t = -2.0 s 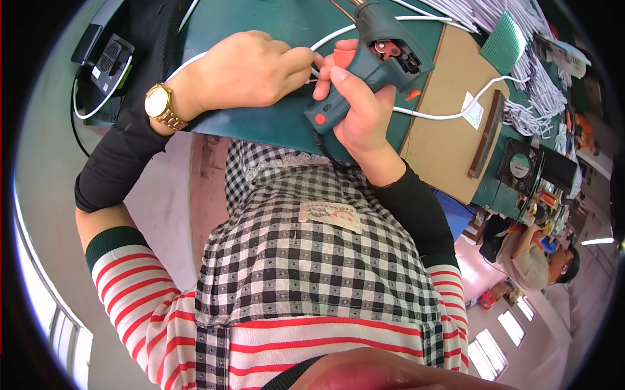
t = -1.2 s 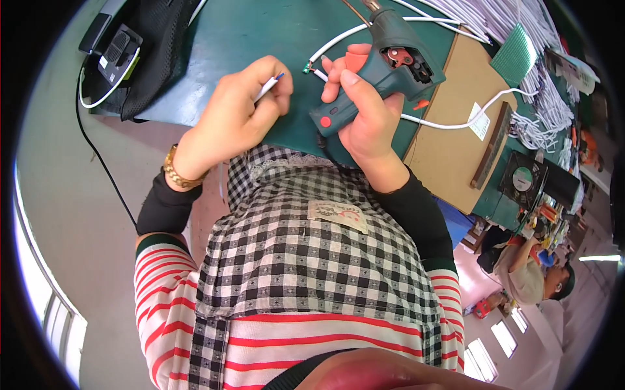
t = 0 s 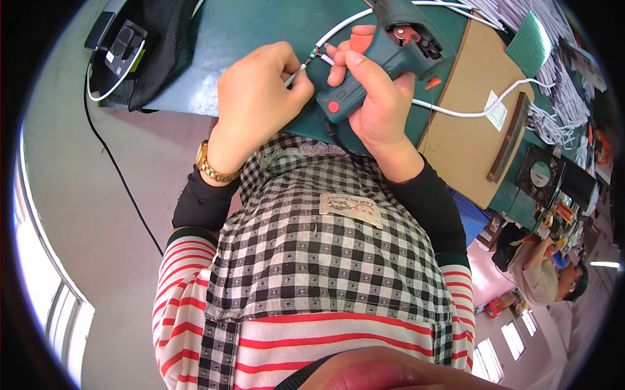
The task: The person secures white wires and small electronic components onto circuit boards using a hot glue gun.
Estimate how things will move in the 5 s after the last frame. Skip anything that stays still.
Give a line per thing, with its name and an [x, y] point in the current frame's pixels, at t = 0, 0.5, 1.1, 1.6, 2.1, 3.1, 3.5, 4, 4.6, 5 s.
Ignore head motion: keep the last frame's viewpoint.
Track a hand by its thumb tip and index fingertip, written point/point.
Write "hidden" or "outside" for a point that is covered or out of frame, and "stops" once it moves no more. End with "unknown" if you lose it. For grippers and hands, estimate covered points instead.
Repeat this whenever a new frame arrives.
dark green soldering gun: hidden [396, 45] [390, 44] [394, 44] [398, 48] [441, 97] [420, 155] [413, 153] [405, 160] [398, 164]
short white cable: [293, 77] [299, 71] [301, 65] [311, 59] [303, 64] [305, 63] stops
left hand: [298, 75]/[288, 74] [302, 69]/[293, 68] [308, 61]/[299, 61] [305, 62]/[305, 57] [309, 62]/[303, 58] [305, 63]/[299, 58] [304, 62]/[298, 59] unknown

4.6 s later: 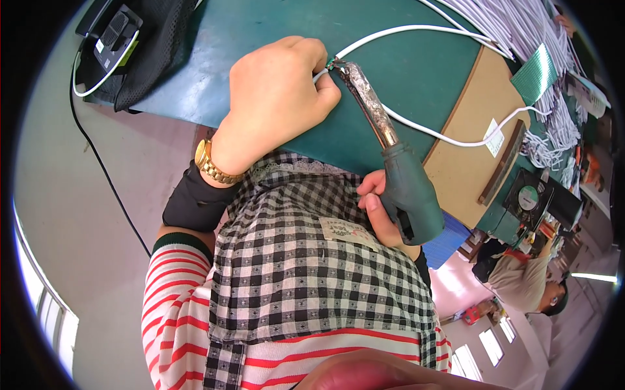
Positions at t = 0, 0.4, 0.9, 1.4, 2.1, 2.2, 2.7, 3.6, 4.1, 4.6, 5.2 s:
dark green soldering gun: [407, 187] [399, 189] [405, 191] [400, 190] [413, 192] [416, 193] [421, 193] [447, 206] [459, 217] [464, 227] [472, 268]
branched white cable with tiny circuit board: [332, 63] [330, 62] [328, 62] [324, 62] [324, 62] [326, 62] [322, 61] [321, 60] [316, 32] [489, 67] [403, 124]
short white cable: [319, 75] [319, 72] [316, 72] [313, 72] [313, 72] [314, 72] [308, 73] [305, 73] [254, 116] outside [302, 52]
left hand: [318, 77]/[311, 71] [315, 74]/[307, 71] [312, 74]/[304, 71] [311, 73]/[301, 71] [310, 73]/[301, 71] [310, 73]/[301, 71] [306, 74]/[300, 69] [301, 74]/[302, 61] [304, 37]/[324, 54] unknown
right hand: [370, 195]/[372, 188] [366, 195]/[368, 188] [367, 195]/[369, 180] [362, 194]/[370, 181] [364, 198]/[366, 178] [367, 197]/[373, 174] [373, 201]/[381, 171] [403, 212]/[421, 180] [415, 217]/[439, 191] [428, 225]/[449, 203] [450, 255]/[469, 241]

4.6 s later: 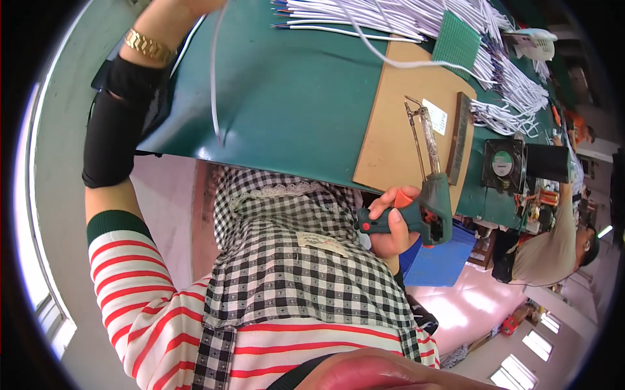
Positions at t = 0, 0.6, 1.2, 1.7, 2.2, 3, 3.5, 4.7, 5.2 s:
dark green soldering gun: [433, 205] [462, 244] [425, 203] [416, 208] [413, 212] [398, 221] [395, 219] [408, 223] [439, 211]
branched white cable with tiny circuit board: [376, 53] [343, 135] [322, 131] [325, 133] [329, 136] [327, 136] [328, 135] [325, 138] [322, 136]
short white cable: [213, 68] [246, 101] [232, 103] [230, 105] [236, 107] [234, 106] [233, 105] [235, 108] [227, 107]
left hand: outside [324, 139]/[330, 133] [302, 124]/[314, 122] [298, 125]/[314, 128] [314, 133]/[319, 129] [312, 129]/[316, 127] [313, 130]/[314, 126] [309, 130]/[312, 129] [298, 131]/[315, 127]
right hand: [396, 215]/[410, 188] [432, 239]/[449, 219] [389, 211]/[400, 187] [380, 215]/[389, 192] [378, 222]/[385, 199] [364, 237]/[367, 218] [360, 235]/[365, 225] [373, 232]/[375, 211] [410, 218]/[418, 194]

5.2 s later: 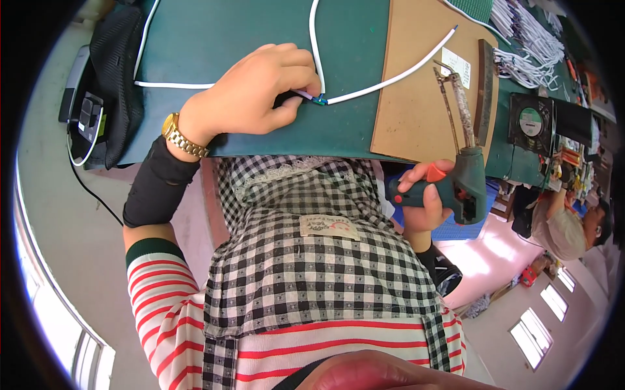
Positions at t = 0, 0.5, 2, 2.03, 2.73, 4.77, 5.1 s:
dark green soldering gun: [465, 183] [492, 192] [533, 145] [534, 142] [507, 126] [497, 251] [486, 264]
branched white cable with tiny circuit board: [321, 99] [307, 103] [549, 16] [561, 35] hidden hidden [561, 43]
short white cable: [200, 86] [178, 112] [490, 71] [515, 85] [520, 252] hidden hidden
left hand: [291, 97]/[311, 90] [300, 113]/[299, 97] unknown
right hand: [432, 190]/[441, 161] [462, 191]/[474, 166] [508, 121]/[522, 106] [505, 106]/[521, 95] [459, 108]/[475, 75] [493, 235]/[499, 231] [484, 242]/[491, 242]

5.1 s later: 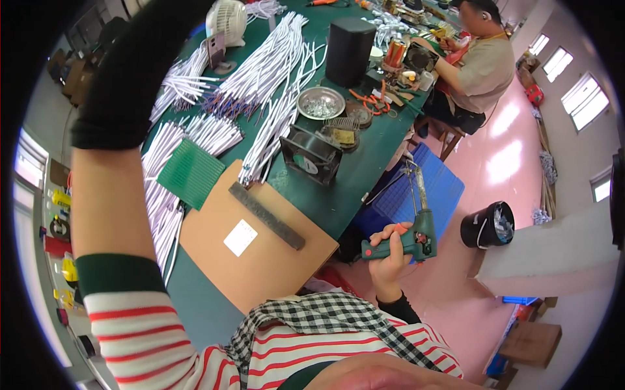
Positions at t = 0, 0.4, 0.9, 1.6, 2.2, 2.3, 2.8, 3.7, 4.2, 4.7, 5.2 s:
dark green soldering gun: [421, 236] [421, 236] [418, 235] [403, 243] [361, 236] [355, 237] [307, 250] [292, 252] [291, 250] [288, 247] [287, 253]
branched white cable with tiny circuit board: [235, 95] [264, 123] hidden hidden hidden hidden hidden hidden hidden hidden hidden
green circuit board panel: [190, 173] [190, 173] [190, 173] [190, 173] [184, 227] [209, 260] [246, 280] stops
white cable with blue wire tips: hidden hidden hidden hidden [152, 210] [152, 210] [152, 210] [139, 203] [100, 242] [104, 328] [160, 345]
left hand: outside [275, 116]/[284, 107] [246, 148]/[269, 140] [233, 145]/[234, 129] [161, 221]/[162, 213] [182, 246]/[184, 239] [240, 303]/[219, 275] [184, 187]/[182, 181] [83, 236]/[81, 228] [100, 274]/[101, 262] [207, 288]/[204, 285]
right hand: [395, 234]/[403, 223] [396, 237]/[403, 225] [391, 234]/[397, 222] [374, 243]/[383, 229] [335, 246]/[338, 230] [330, 248]/[332, 231] [289, 270]/[285, 252] [281, 265]/[275, 255] [276, 263]/[272, 255] [277, 262]/[271, 252] [282, 263]/[271, 253]

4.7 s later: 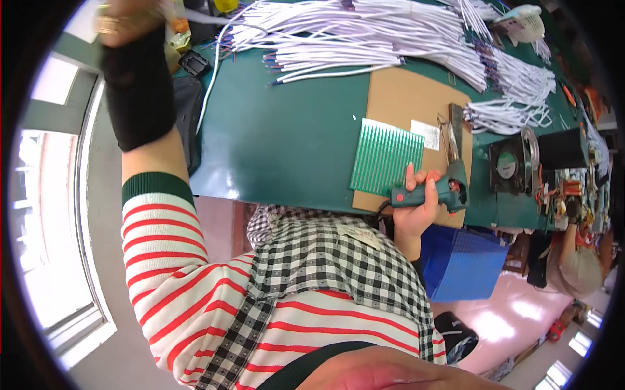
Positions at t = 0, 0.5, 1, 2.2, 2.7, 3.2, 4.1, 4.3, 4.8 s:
dark green soldering gun: [452, 185] [452, 189] [452, 183] [450, 180] [448, 179] [449, 179] [450, 179] [450, 179] [422, 200]
white cable with blue wire tips: [220, 20] [255, 107] [259, 106] [261, 104] stops
left hand: outside [345, 123]/[346, 117] [343, 118]/[342, 117] [347, 116]/[342, 116] [346, 116]/[341, 115] [347, 117]/[343, 117] [357, 119]/[348, 117] [355, 117]/[348, 114] [351, 117]/[345, 112]

